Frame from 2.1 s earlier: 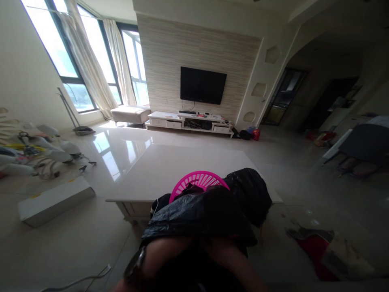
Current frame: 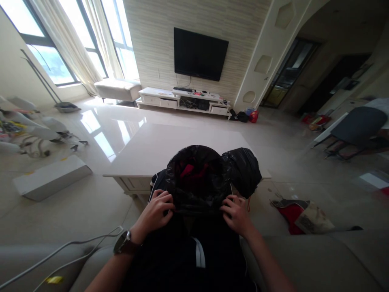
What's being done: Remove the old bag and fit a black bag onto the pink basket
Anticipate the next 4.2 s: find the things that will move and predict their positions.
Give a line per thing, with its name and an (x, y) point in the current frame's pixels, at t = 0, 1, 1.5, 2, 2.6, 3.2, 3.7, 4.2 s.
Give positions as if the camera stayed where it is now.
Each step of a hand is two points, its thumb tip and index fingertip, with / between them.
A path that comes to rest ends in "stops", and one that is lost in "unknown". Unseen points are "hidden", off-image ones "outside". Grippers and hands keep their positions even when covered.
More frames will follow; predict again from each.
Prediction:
pink plastic basket: (197, 178) (199, 176) (200, 188) (210, 197) (210, 191) (210, 192) (216, 199) (205, 179)
empty black trash bag: (198, 180) (202, 177) (204, 186) (215, 199) (215, 190) (215, 194) (223, 202) (223, 204)
left hand: (170, 208)/(175, 213) (170, 192)/(161, 188) (163, 210)/(163, 203) (162, 216)/(161, 200) (171, 218)/(165, 204) (160, 215)/(160, 209) (161, 215)/(151, 202) unknown
right hand: (224, 212)/(219, 210) (224, 197)/(225, 194) (236, 209)/(237, 206) (251, 214)/(247, 205) (252, 210)/(249, 201) (253, 214)/(251, 206) (259, 214)/(255, 201) (261, 217)/(257, 205)

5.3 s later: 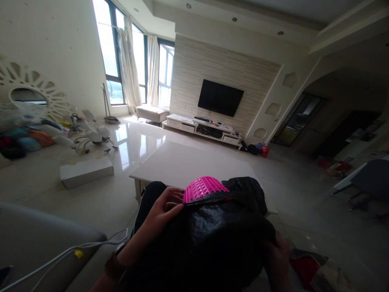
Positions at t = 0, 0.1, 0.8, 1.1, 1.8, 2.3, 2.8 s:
pink plastic basket: (208, 198) (208, 197) (209, 192) (233, 178) (207, 172) (213, 178) (216, 181)
empty black trash bag: (222, 235) (220, 236) (219, 232) (222, 205) (198, 201) (200, 209) (198, 211)
left hand: (184, 204)/(184, 198) (189, 210)/(190, 199) (178, 190)/(179, 187) (188, 216)/(179, 189) (165, 204)/(161, 214) (166, 207)/(170, 194) (165, 208)/(171, 195)
right hand: (259, 234)/(259, 235) (258, 234)/(257, 234) (259, 232)/(258, 230) (256, 231)/(254, 231) (256, 226)/(248, 226) (244, 221)/(242, 215) (242, 222)/(238, 209)

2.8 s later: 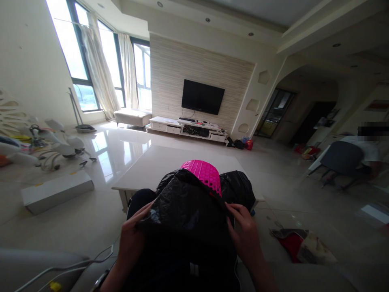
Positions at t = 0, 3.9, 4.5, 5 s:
pink plastic basket: (201, 180) (191, 202) (188, 201) (191, 205)
left hand: (151, 216)/(157, 202) (149, 242)/(151, 220) (159, 216)/(164, 214) (156, 212)/(156, 213)
right hand: (228, 215)/(223, 204) (232, 215)/(230, 209) (231, 209)/(229, 209) (218, 220)/(222, 209)

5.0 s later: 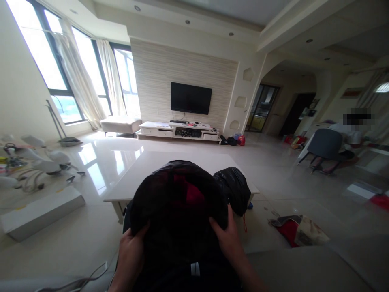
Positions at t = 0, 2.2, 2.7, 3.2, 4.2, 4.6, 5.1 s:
pink plastic basket: (185, 207) (199, 217) (199, 217) (191, 215) (197, 210) (194, 212) (194, 214)
empty black trash bag: (179, 215) (200, 227) (199, 227) (191, 224) (197, 214) (194, 216) (192, 218)
left hand: (151, 218)/(150, 219) (171, 233)/(174, 217) (170, 233)/(172, 217) (164, 231)/(164, 218) (153, 215)/(151, 211) (149, 219)/(148, 216) (143, 219)/(147, 212)

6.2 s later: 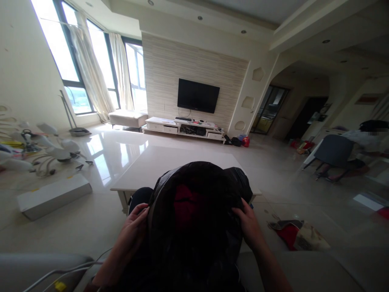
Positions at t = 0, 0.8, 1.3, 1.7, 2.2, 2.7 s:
pink plastic basket: (193, 213) (191, 207) (197, 218) (199, 221) (194, 203) (199, 215)
empty black trash bag: (195, 219) (193, 216) (198, 226) (201, 230) (197, 207) (202, 217)
left hand: (155, 209)/(149, 204) (167, 224)/(161, 206) (158, 237)/(163, 217) (161, 239)/(167, 211) (172, 224)/(171, 196) (177, 234)/(180, 204)
right hand: (232, 206)/(230, 200) (228, 207)/(226, 202) (245, 192)/(230, 190) unknown

